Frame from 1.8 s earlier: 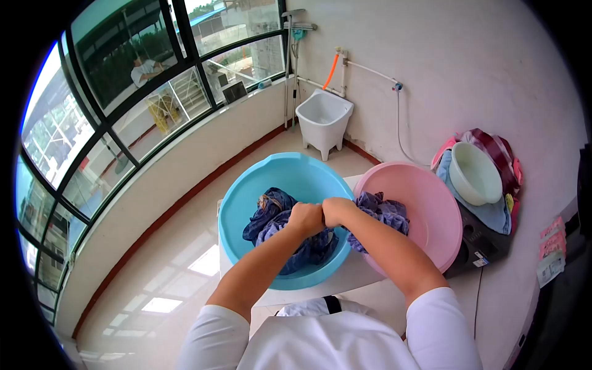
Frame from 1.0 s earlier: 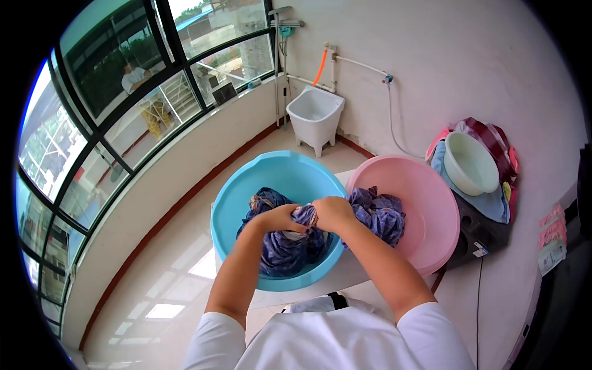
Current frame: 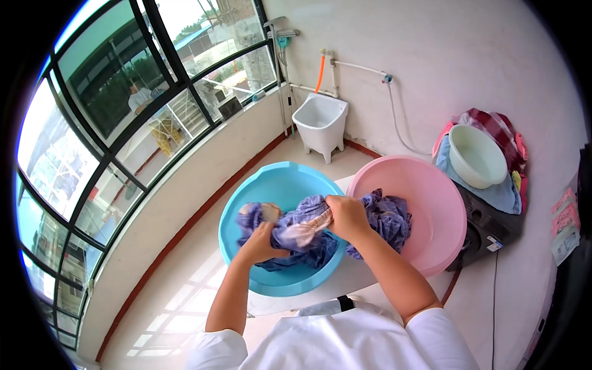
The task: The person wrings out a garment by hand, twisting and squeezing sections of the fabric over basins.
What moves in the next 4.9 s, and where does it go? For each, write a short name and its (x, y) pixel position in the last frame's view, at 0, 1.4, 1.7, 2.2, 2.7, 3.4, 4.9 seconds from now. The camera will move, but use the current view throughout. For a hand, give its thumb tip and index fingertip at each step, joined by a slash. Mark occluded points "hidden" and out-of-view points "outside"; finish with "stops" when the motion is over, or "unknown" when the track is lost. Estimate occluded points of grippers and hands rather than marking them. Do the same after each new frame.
purple patterned garment: (305, 227) (306, 244) (318, 237) (315, 221) (317, 224) (316, 229) (294, 236)
left hand: (285, 255)/(276, 224) (288, 189)/(306, 208) (310, 241)/(333, 233) (314, 231)/(312, 217) (312, 224)/(311, 214) (315, 221)/(310, 216) (299, 195)/(316, 198)
right hand: (326, 214)/(332, 208) (314, 227)/(311, 224) (323, 214)/(321, 211) (325, 217)/(327, 211) (322, 233)/(324, 228) (314, 229)/(322, 230) (304, 226)/(301, 211)

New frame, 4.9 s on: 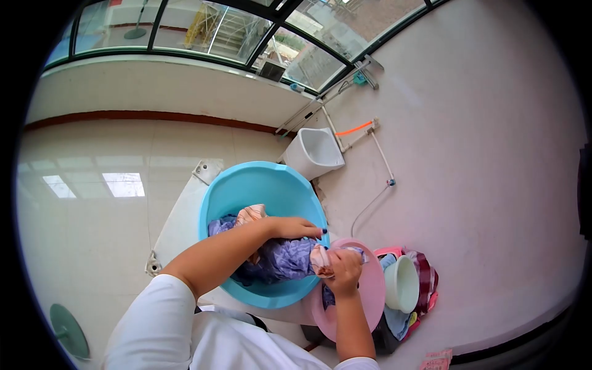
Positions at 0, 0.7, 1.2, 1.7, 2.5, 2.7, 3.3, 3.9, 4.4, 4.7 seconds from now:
purple patterned garment: (289, 257) (300, 235) (288, 260) (287, 267) (290, 256) (288, 259) (284, 257) (259, 227) stops
left hand: (323, 233)/(319, 238) (284, 226)/(294, 206) (320, 239)/(312, 240) (302, 286)/(311, 275) (296, 248)/(295, 245) (294, 247)/(294, 244) (295, 245)/(293, 243) (294, 247)/(295, 243) (289, 247)/(289, 247) (286, 246)/(284, 248)
right hand: (316, 262)/(326, 251) (329, 253)/(338, 243) (311, 266)/(322, 256) (323, 257)/(325, 250) (298, 267)/(307, 263) (294, 265)/(297, 262) (287, 260)/(292, 259) (308, 255)/(327, 231) (301, 248)/(305, 245) (295, 253)/(298, 252)

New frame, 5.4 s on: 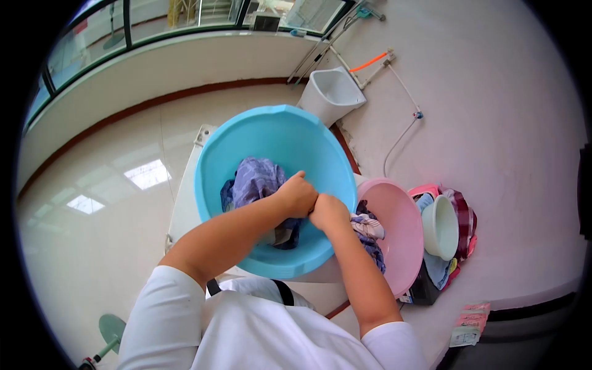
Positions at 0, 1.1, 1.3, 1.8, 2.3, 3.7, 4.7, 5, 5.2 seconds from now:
purple patterned garment: (266, 185) (339, 178) (325, 182) (327, 219) (323, 224) (313, 209) (311, 208) stops
left hand: (304, 206)/(303, 204) (283, 156)/(278, 140) (283, 190)/(273, 163) (336, 210)/(347, 190) (306, 236)/(326, 217) (307, 208)/(313, 200) (305, 211)/(302, 207) (306, 214)/(302, 206) (315, 205)/(315, 190)
right hand: (315, 211)/(319, 210) (370, 203)/(384, 199) (362, 204)/(378, 196) (344, 220)/(351, 207) (341, 228)/(344, 225) (313, 229)/(316, 216) (320, 215)/(318, 210) (318, 216)/(320, 206) (319, 210)/(328, 201)

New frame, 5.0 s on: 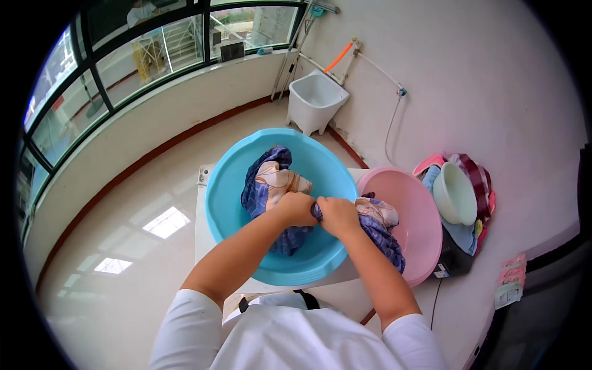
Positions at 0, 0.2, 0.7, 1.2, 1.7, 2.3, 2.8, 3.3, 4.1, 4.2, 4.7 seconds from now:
purple patterned garment: (315, 213) (312, 215) (322, 206) (308, 209) (329, 221) (338, 217) (319, 210) (318, 214) (313, 201) (313, 202) (316, 208)
left hand: (313, 220)/(308, 213) (317, 209)/(315, 195) (288, 176)/(283, 174) (233, 173)/(224, 166) (336, 183)/(340, 198) (326, 248)/(335, 230) (311, 207)/(313, 195) (309, 208)/(312, 199) (310, 212)/(307, 206) (314, 214)/(306, 207) (311, 213)/(310, 204)
right hand: (325, 218)/(325, 209) (324, 213)/(329, 202) (349, 198)/(362, 191) (347, 202)/(358, 194) (357, 205)/(364, 195) (358, 203)/(351, 194) (323, 229)/(325, 225) (319, 236)/(320, 233) (329, 209)/(327, 191) (329, 207)/(326, 192) (326, 216)/(324, 209)

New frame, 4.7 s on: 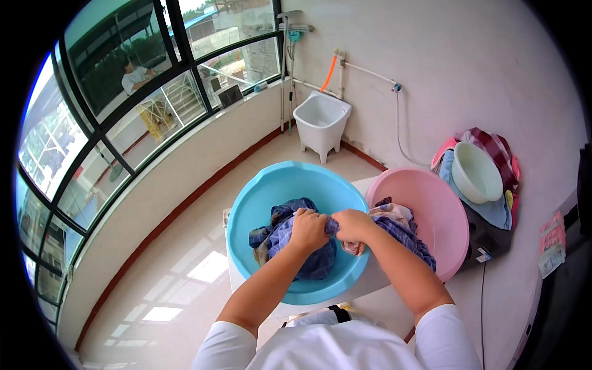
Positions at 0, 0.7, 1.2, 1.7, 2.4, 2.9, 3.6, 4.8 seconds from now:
purple patterned garment: (330, 227) (331, 230) (329, 231) (327, 232) (333, 227) (331, 213) (316, 210) (346, 236)
left hand: (326, 232)/(324, 224) (325, 234)/(324, 225) (324, 235)/(323, 226) (324, 236)/(322, 228) (320, 255)/(325, 207) (317, 220)/(314, 208) (268, 200)/(264, 180) (359, 210)/(364, 210)
right hand: (340, 232)/(338, 226) (338, 239)/(335, 232) (339, 238)/(337, 233) (340, 236)/(337, 232) (354, 213)/(355, 199) (364, 201)/(366, 182) (361, 201)/(365, 182) (375, 219)/(372, 216)

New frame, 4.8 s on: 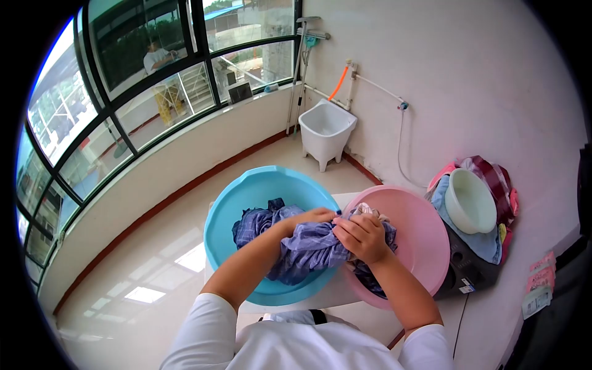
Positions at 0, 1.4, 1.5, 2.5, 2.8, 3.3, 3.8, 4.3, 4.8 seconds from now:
purple patterned garment: (313, 245) (311, 231) (312, 230) (311, 235) (311, 230) (312, 227) (304, 246) (316, 245) (318, 229)
left hand: (333, 222)/(339, 222) (305, 225)/(310, 213) (306, 225)/(310, 213) (305, 229)/(306, 219) (301, 228)/(301, 218) (310, 233)/(308, 201) (313, 216)/(317, 229) (293, 267)/(323, 252) (304, 257)/(316, 237)
right hand: (340, 232)/(336, 229) (310, 243)/(311, 242) (311, 242)/(314, 241) (306, 225)/(309, 239) (308, 234)/(318, 222) (320, 227)/(318, 201) (321, 242)/(315, 238) (339, 220)/(335, 215) (344, 209)/(342, 202)

